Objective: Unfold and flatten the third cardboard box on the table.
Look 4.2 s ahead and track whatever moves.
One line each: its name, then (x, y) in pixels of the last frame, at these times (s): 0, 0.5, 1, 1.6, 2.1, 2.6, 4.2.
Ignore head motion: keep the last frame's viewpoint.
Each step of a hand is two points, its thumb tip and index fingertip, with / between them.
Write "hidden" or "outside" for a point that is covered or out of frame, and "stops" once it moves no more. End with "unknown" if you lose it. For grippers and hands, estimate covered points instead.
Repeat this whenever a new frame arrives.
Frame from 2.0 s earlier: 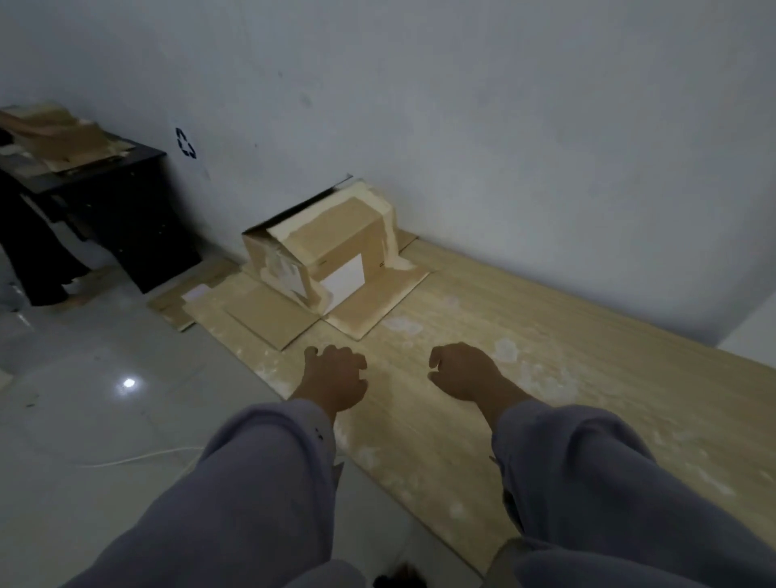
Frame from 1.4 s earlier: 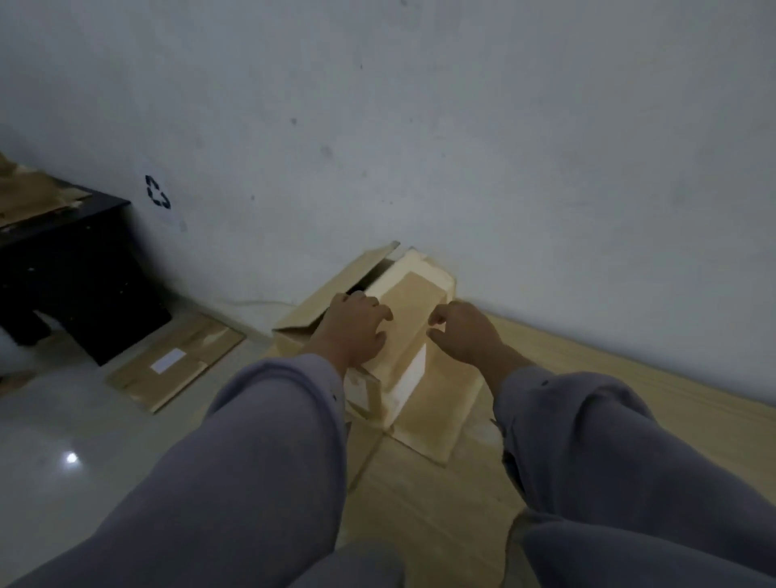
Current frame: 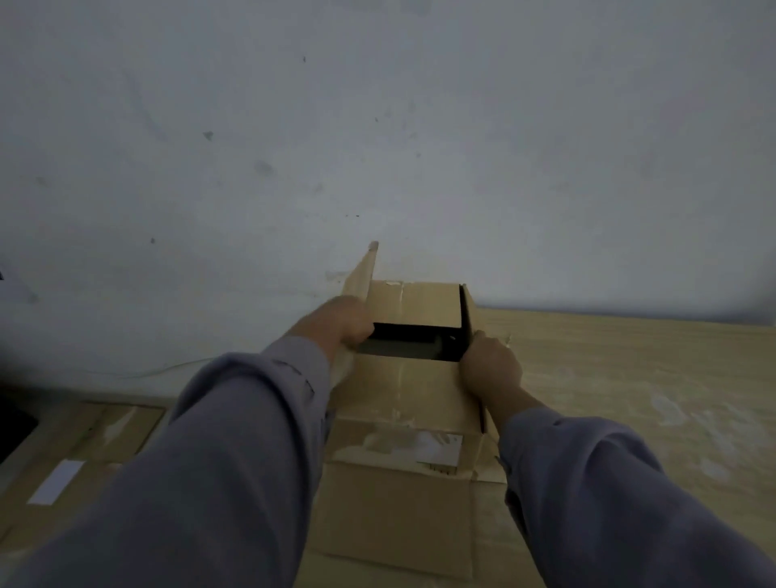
cardboard box with torn surface and white labels: (404, 382) (424, 385) (443, 388) (448, 379) (427, 374) (414, 374) (460, 428)
left hand: (361, 323)/(357, 328) (357, 352)/(313, 349) (411, 342)/(360, 330) (452, 369)/(405, 335) (390, 338)/(320, 320) (318, 349)/(277, 373) (355, 518)/(360, 546)
right hand: (476, 347)/(477, 348) (509, 358)/(510, 326) (538, 277)/(521, 267) (572, 269)/(554, 259) (585, 286)/(567, 296) (539, 303)/(557, 321) (522, 484)/(559, 445)

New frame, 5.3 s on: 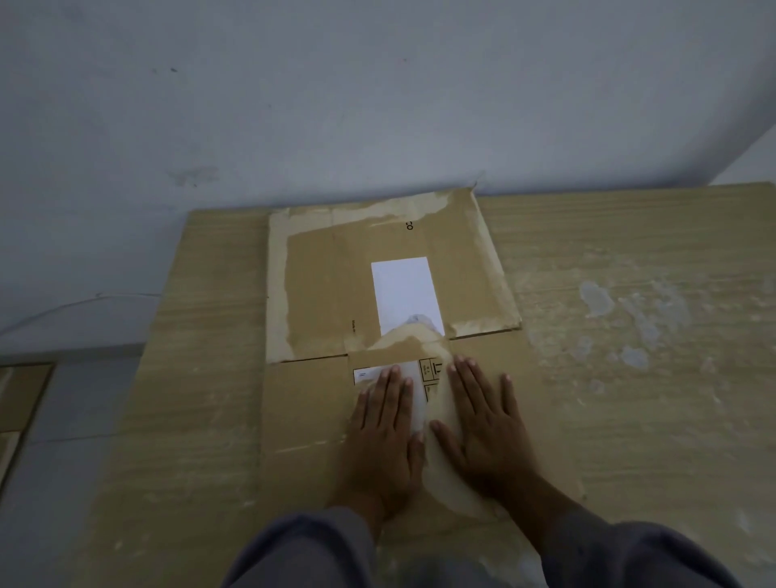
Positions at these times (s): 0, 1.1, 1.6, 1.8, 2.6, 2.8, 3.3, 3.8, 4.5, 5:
cardboard box with torn surface and white labels: (400, 346) (396, 318) (397, 313) (395, 321) (403, 359) (402, 366) (431, 387) (606, 371) outside outside
left hand: (418, 432)/(403, 383) (391, 283)/(373, 253) (380, 243)/(362, 219) (376, 250)/(356, 223) (325, 363)/(287, 351) (325, 361)/(284, 349) (300, 366)/(282, 382) (446, 288)/(418, 300) outside outside
right hand: (435, 420)/(454, 368) (411, 277)/(424, 261) (404, 231)/(417, 205) (416, 232)/(420, 216) (476, 338)/(499, 303) (476, 339)/(498, 305) (547, 336)/(553, 344) outside outside outside

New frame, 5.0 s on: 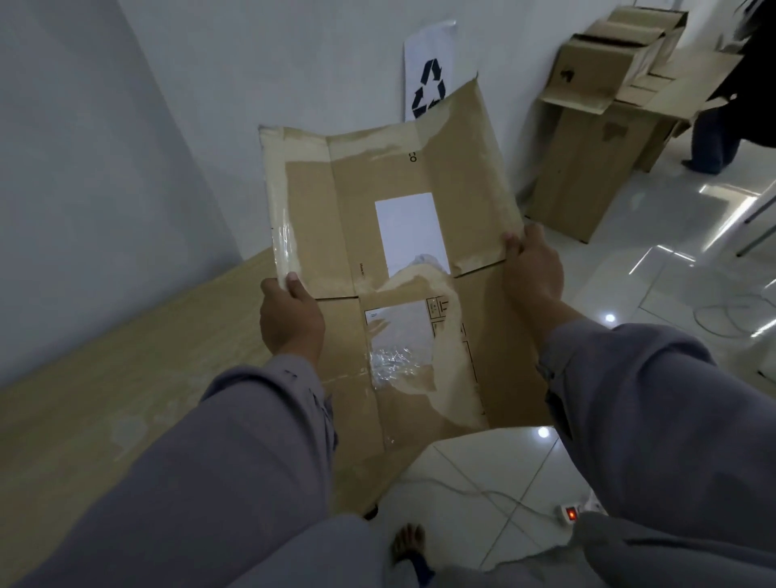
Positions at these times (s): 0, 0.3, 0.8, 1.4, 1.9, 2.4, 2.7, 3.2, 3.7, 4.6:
cardboard box with torn surface and white labels: (403, 289) (438, 236) (459, 203) (509, 183) (529, 173) (551, 202) (528, 248) (494, 307) (491, 315) (485, 314)
left hand: (285, 275)/(278, 290) (334, 219)/(327, 236) (373, 193)/(364, 210) (450, 195)/(439, 202) (477, 184)/(466, 192) (512, 222)/(505, 231) (496, 271)/(490, 277) (469, 326)/(464, 331) (529, 361)/(510, 340) (520, 360)/(498, 339)
right hand: (515, 232)/(519, 246) (546, 200)/(549, 211) (546, 162)/(548, 171) (562, 143)/(565, 152) (571, 137)/(572, 146) (579, 170)/(572, 172) (551, 222)/(546, 219) (513, 282)/(507, 276) (525, 316)/(533, 305) (518, 325)/(516, 306)

